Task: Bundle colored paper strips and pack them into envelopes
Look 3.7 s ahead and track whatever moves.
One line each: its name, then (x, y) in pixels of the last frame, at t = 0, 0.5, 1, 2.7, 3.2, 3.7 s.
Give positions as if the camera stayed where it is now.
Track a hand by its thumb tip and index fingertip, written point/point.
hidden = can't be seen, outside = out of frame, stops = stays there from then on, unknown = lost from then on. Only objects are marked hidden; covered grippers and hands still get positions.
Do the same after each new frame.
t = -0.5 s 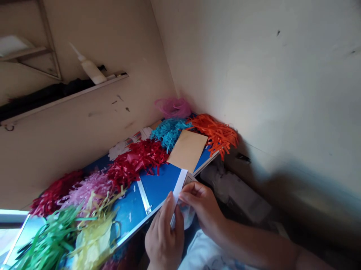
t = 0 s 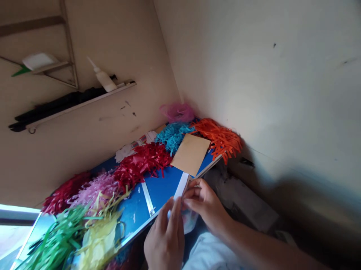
tan paper envelope: (191, 154) (191, 154) (191, 154) (176, 166) (182, 158) (135, 142)
clear plastic packet with white header: (183, 200) (183, 198) (178, 210) hidden hidden hidden
left hand: (175, 214)/(178, 198) (176, 212)/(178, 191) (167, 212)/(168, 205) unknown
right hand: (182, 201)/(189, 188) (182, 201)/(187, 190) (183, 205)/(181, 200) (177, 187)/(182, 183) (192, 150)/(195, 153) (148, 143)/(155, 144)

